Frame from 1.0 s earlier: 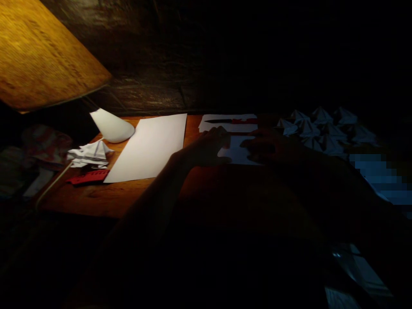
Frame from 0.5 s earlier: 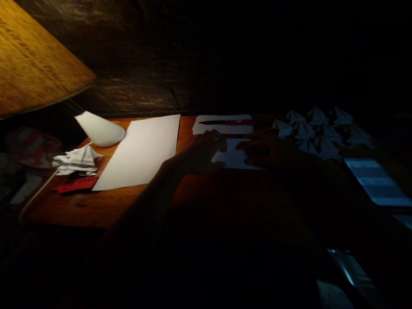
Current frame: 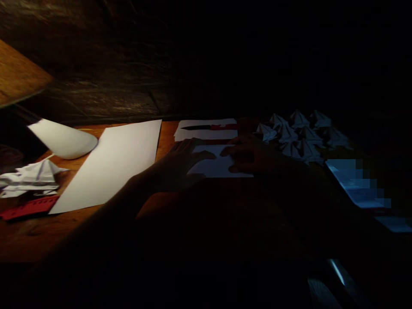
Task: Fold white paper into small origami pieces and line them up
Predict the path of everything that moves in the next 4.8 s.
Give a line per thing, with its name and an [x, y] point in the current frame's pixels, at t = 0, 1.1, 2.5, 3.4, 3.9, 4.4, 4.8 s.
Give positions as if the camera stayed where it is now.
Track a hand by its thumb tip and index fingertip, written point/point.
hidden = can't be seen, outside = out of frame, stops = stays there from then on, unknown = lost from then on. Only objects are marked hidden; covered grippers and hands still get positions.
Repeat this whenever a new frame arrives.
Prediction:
left hand: [203, 173]/[215, 159] [208, 173]/[215, 160] [213, 173]/[221, 151] [214, 173]/[218, 150] [213, 173]/[220, 150] [214, 172]/[221, 151] [212, 176]/[218, 153]
right hand: [231, 172]/[223, 157] [231, 172]/[221, 153] [231, 172]/[220, 151] [231, 171]/[221, 149] [231, 171]/[222, 150] [230, 167]/[224, 143] [198, 184]/[211, 143]

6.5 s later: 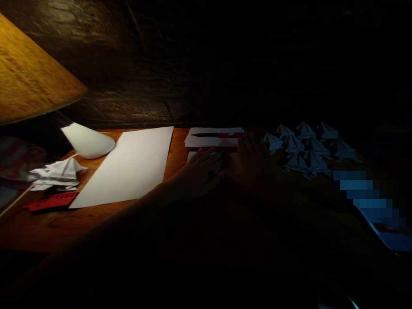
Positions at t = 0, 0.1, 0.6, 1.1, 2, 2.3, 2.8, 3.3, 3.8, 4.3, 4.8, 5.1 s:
left hand: [220, 179]/[227, 158] [218, 179]/[226, 159] [219, 179]/[228, 158] [219, 179]/[227, 158] [220, 178]/[226, 160] [219, 178]/[225, 160] [219, 179]/[220, 156] [220, 178]/[223, 153] stops
right hand: [217, 174]/[238, 140] [214, 178]/[230, 144] [216, 179]/[226, 151] [217, 178]/[225, 152] [217, 179]/[225, 153] [216, 178]/[224, 154] [216, 178]/[225, 154] [218, 177]/[226, 153] [210, 180]/[221, 155] stops

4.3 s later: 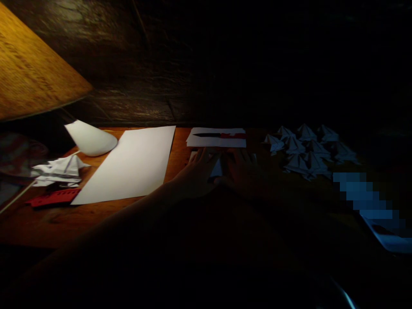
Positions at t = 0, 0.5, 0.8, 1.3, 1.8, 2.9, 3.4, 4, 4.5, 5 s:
left hand: [216, 179]/[224, 152] [216, 179]/[222, 153] [216, 179]/[222, 152] [216, 179]/[221, 153] [215, 179]/[221, 154] [219, 172]/[212, 154] [219, 171]/[202, 158] [215, 166]/[199, 150] [214, 176]/[222, 160] [215, 174]/[221, 159]
right hand: [212, 178]/[222, 157] [213, 177]/[222, 155] [213, 179]/[221, 156] [212, 180]/[223, 156] [212, 177]/[221, 156] [219, 177]/[232, 154] [229, 173]/[249, 157] [232, 170]/[253, 156] [210, 175]/[222, 158] [211, 173]/[223, 158]

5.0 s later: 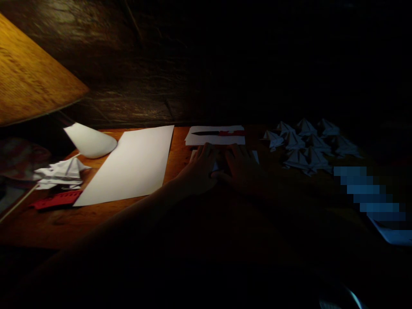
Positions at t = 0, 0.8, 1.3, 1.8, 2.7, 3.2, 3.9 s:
left hand: [214, 172]/[220, 157] [213, 173]/[220, 156] [216, 170]/[219, 153] [214, 165]/[203, 154] [213, 167]/[197, 154] [210, 164]/[197, 152] [207, 161]/[201, 152]
right hand: [210, 171]/[222, 155] [210, 170]/[222, 154] [212, 168]/[226, 154] [226, 161]/[243, 155] [237, 160]/[255, 158] [245, 151]/[254, 148] [240, 161]/[241, 153]

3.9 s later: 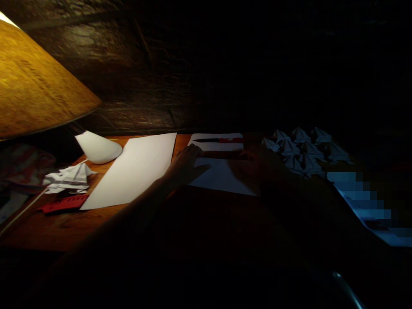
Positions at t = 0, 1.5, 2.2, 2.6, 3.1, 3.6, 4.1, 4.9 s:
small white folded paper sheet: [223, 175] [223, 174] [230, 168] [226, 159] [221, 153] [225, 153] [224, 161] [231, 178]
left hand: [208, 167]/[202, 158] [215, 158]/[212, 160] [207, 151]/[205, 152] [192, 141]/[194, 142] [183, 130]/[193, 140] [213, 157]/[211, 157] [209, 154]/[206, 160] [213, 174]/[222, 172]
right hand: [239, 167]/[240, 158] [215, 177]/[222, 148] [244, 147]/[238, 143] [251, 147]/[251, 149] [250, 147]/[253, 148] [244, 141]/[236, 154] [238, 154]/[240, 155] [229, 184]/[223, 178]

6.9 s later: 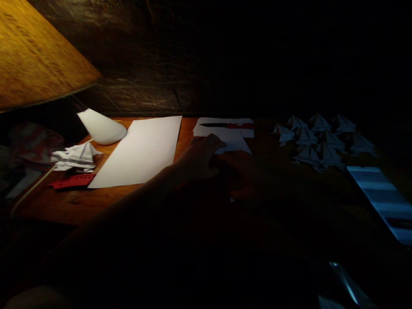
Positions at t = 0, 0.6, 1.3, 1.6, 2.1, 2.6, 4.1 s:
left hand: [216, 167]/[226, 148] [215, 168]/[226, 148] [215, 168]/[225, 148] [216, 169]/[227, 148] [218, 174]/[230, 149] [225, 188]/[241, 142] [213, 166]/[227, 133]
right hand: [226, 192]/[212, 163] [227, 203]/[211, 164] [228, 198]/[211, 162] [227, 195]/[215, 161] [227, 199]/[214, 162] [227, 195]/[221, 166] [232, 197]/[216, 164]

